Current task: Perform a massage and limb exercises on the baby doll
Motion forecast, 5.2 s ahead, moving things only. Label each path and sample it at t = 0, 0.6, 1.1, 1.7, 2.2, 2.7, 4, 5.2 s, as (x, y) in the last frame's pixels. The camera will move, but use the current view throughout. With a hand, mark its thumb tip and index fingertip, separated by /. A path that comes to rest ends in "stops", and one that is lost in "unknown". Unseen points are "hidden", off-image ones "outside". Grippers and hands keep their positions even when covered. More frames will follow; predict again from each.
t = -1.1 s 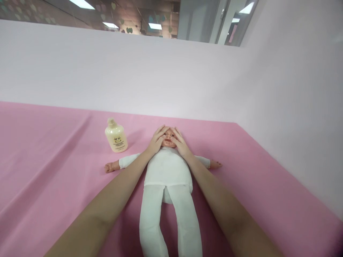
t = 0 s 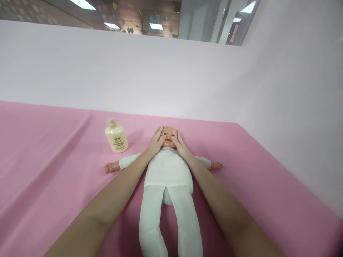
left hand: (165, 134)/(165, 125) (158, 130)/(162, 128) (167, 136)/(162, 126) (158, 130)/(161, 128) (166, 136)/(163, 127) (162, 133)/(163, 127) (164, 135)/(162, 127) (164, 135)/(162, 127)

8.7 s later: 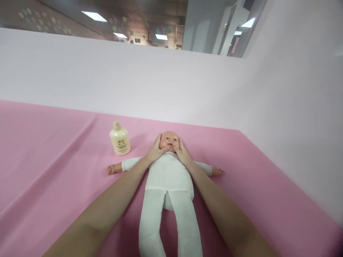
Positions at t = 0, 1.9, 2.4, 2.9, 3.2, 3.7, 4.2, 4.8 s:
left hand: (168, 145)/(160, 133) (166, 140)/(161, 132) (170, 150)/(159, 132) (169, 151)/(159, 132) (167, 150)/(160, 133) (164, 149)/(159, 134) (169, 151)/(159, 133) (162, 150)/(161, 133)

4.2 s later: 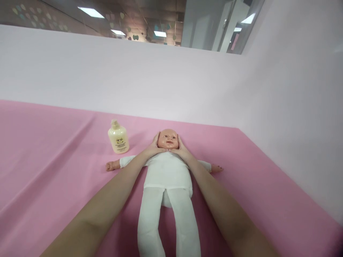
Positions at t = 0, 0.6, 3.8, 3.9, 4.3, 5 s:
left hand: (167, 149)/(158, 131) (161, 148)/(160, 131) (166, 141)/(160, 130) (166, 141)/(159, 130) (160, 132)/(162, 127) (182, 166)/(183, 157)
right hand: (168, 149)/(179, 135) (176, 150)/(176, 133) (170, 140)/(178, 133) (171, 140)/(178, 133) (175, 147)/(174, 135) (157, 198)/(153, 189)

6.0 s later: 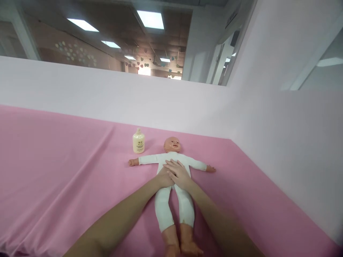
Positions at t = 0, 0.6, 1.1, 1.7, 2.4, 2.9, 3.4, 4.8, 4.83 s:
left hand: (173, 169)/(178, 168) (169, 162)/(171, 155) (169, 164)/(173, 157) (159, 158)/(157, 154) (159, 158)/(157, 155) (161, 158)/(159, 154) (190, 197)/(192, 186) (150, 156)/(151, 156) (149, 155)/(150, 156)
right hand: (167, 170)/(162, 164) (176, 167)/(180, 159) (173, 166)/(169, 159) (190, 162)/(191, 158) (152, 205)/(146, 199) (177, 163)/(174, 157) (186, 161)/(184, 155) (201, 160)/(199, 161) (202, 160)/(200, 161)

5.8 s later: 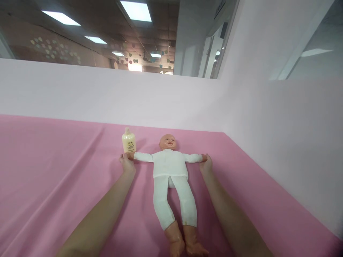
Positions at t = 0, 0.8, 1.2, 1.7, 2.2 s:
left hand: (127, 154)/(125, 152) (141, 148)/(139, 145) (150, 151)/(145, 143) (156, 158)/(161, 151) (157, 159)/(163, 152)
right hand: (206, 153)/(206, 154) (194, 152)/(205, 147) (185, 154)/(194, 143) (181, 160)/(175, 149) (181, 163)/(173, 152)

